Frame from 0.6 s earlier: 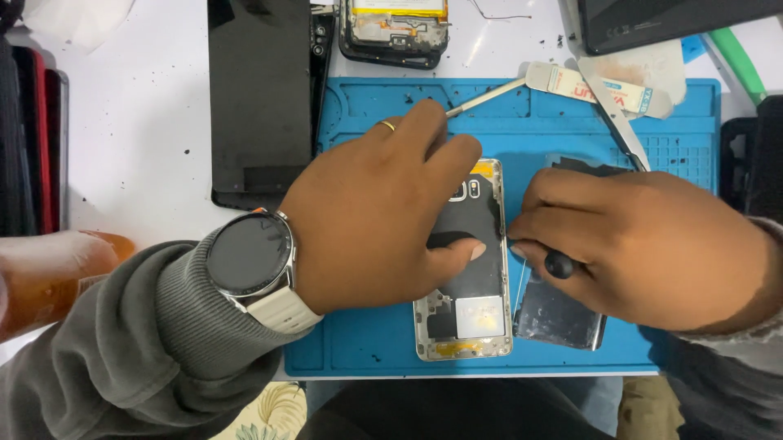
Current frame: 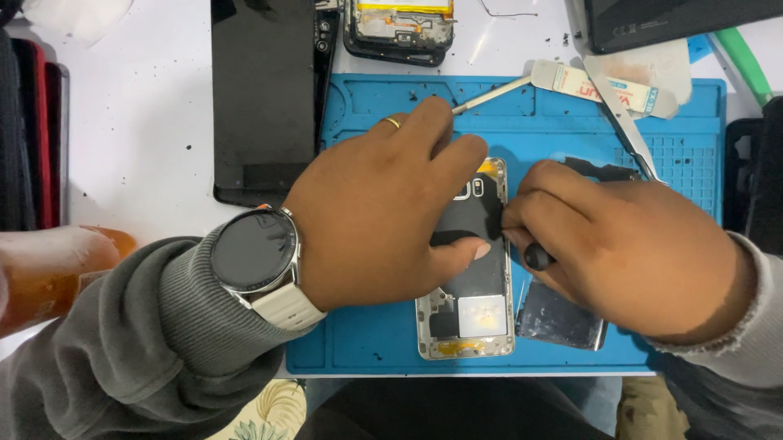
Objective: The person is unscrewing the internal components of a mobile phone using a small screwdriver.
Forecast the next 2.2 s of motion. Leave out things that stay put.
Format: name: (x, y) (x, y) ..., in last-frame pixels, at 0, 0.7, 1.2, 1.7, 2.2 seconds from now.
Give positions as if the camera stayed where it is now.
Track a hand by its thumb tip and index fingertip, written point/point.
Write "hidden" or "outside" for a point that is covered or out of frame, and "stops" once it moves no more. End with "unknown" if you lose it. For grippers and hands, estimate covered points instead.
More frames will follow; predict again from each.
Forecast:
small black screwdriver: (535, 254) (545, 293) (552, 284) (675, 204) (631, 205)
left hand: (482, 248)/(465, 167) (480, 249)/(464, 171) (481, 252)/(477, 165) (480, 250)/(482, 158) (480, 254)/(477, 157)
right hand: (546, 253)/(528, 230) (548, 255)/(514, 237) (547, 271)/(514, 259) (661, 231)/(625, 152) (568, 240)/(687, 96)

